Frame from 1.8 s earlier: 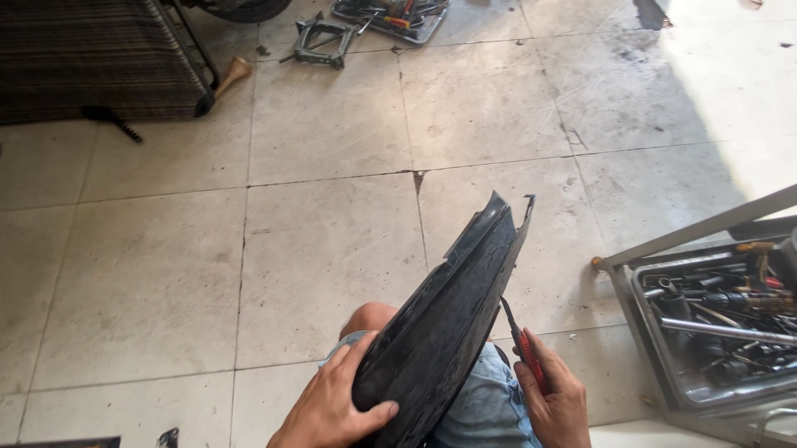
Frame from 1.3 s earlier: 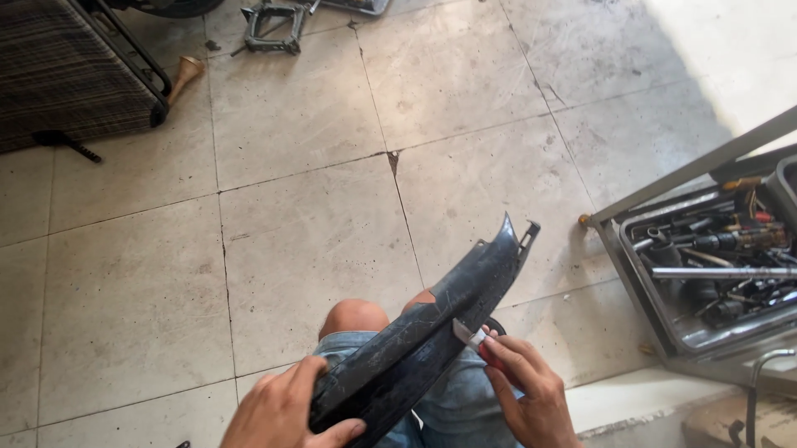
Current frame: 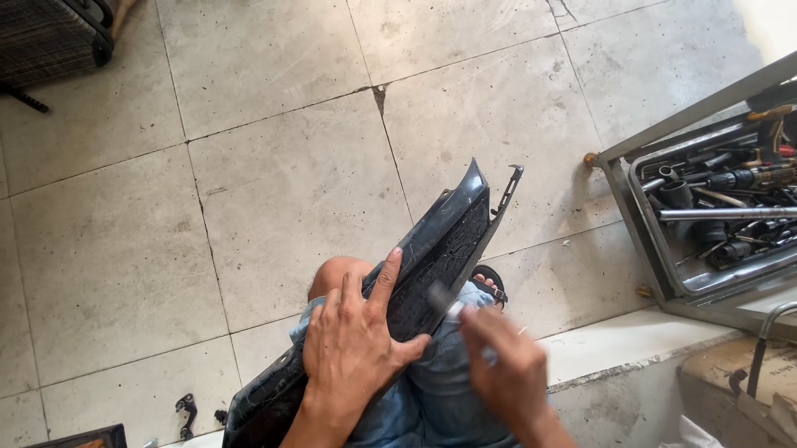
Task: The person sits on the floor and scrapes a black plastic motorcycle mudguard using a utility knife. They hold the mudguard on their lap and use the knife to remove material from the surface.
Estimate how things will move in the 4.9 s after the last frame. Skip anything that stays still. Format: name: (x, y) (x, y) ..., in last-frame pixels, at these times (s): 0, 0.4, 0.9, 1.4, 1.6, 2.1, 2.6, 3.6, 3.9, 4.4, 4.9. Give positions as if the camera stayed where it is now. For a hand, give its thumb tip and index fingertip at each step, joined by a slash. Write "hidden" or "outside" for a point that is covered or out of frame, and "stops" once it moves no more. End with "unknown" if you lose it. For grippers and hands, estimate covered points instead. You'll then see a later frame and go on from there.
red utility knife: (468, 321) (452, 316) (471, 314) (478, 294) (470, 321) (492, 287) (503, 271) (463, 321) (472, 312) (468, 309) (483, 293)
left hand: (425, 348)/(397, 245) (424, 334)/(387, 237) (427, 342)/(393, 242) (427, 342)/(396, 242) (427, 343)/(397, 243) (429, 347)/(399, 246) (429, 347)/(397, 247) (434, 350)/(405, 249) (431, 352)/(402, 250) (432, 353)/(402, 247) (406, 308)/(392, 257)
right hand: (466, 328)/(468, 308) (449, 328)/(452, 307) (472, 322)/(471, 301) (479, 314)/(480, 293) (475, 318)/(477, 301) (481, 308)/(484, 291) (488, 295)/(490, 279) (477, 305)/(468, 306) (482, 298)/(475, 299) stops

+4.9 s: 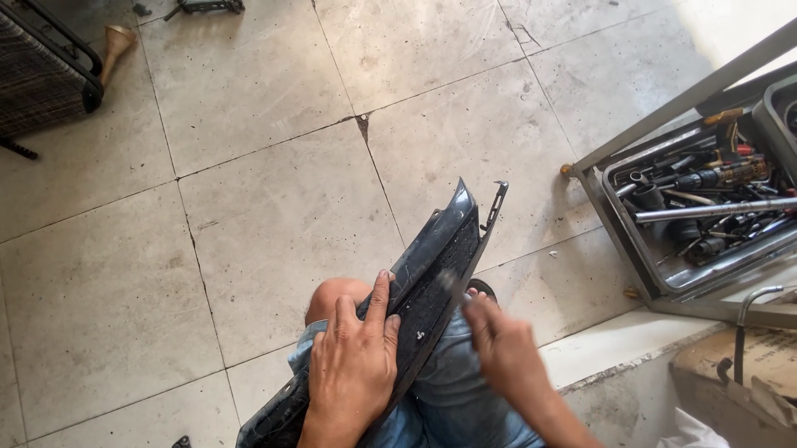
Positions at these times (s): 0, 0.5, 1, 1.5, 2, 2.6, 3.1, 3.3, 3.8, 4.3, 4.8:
red utility knife: (471, 302) (476, 293) (474, 292) (475, 289) (475, 288) (466, 310) (467, 304) (478, 290) stops

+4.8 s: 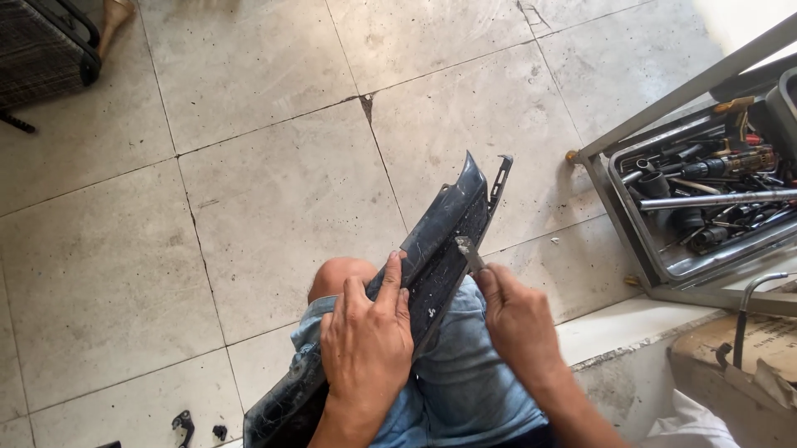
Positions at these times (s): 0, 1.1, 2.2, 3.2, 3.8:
black plastic mudguard: (413, 294) (410, 293) (398, 307) (420, 274) (374, 311)
red utility knife: (481, 271) (457, 303) (443, 338) (768, 225) (525, 292)
left hand: (405, 294)/(393, 251) (402, 288)/(390, 246) (389, 278)/(382, 250) (405, 275)/(370, 246) (431, 349)/(408, 291)
right hand: (476, 280)/(473, 288) (466, 295)/(465, 300) (458, 337)/(446, 332) (756, 222)/(783, 213) (525, 300)/(522, 277)

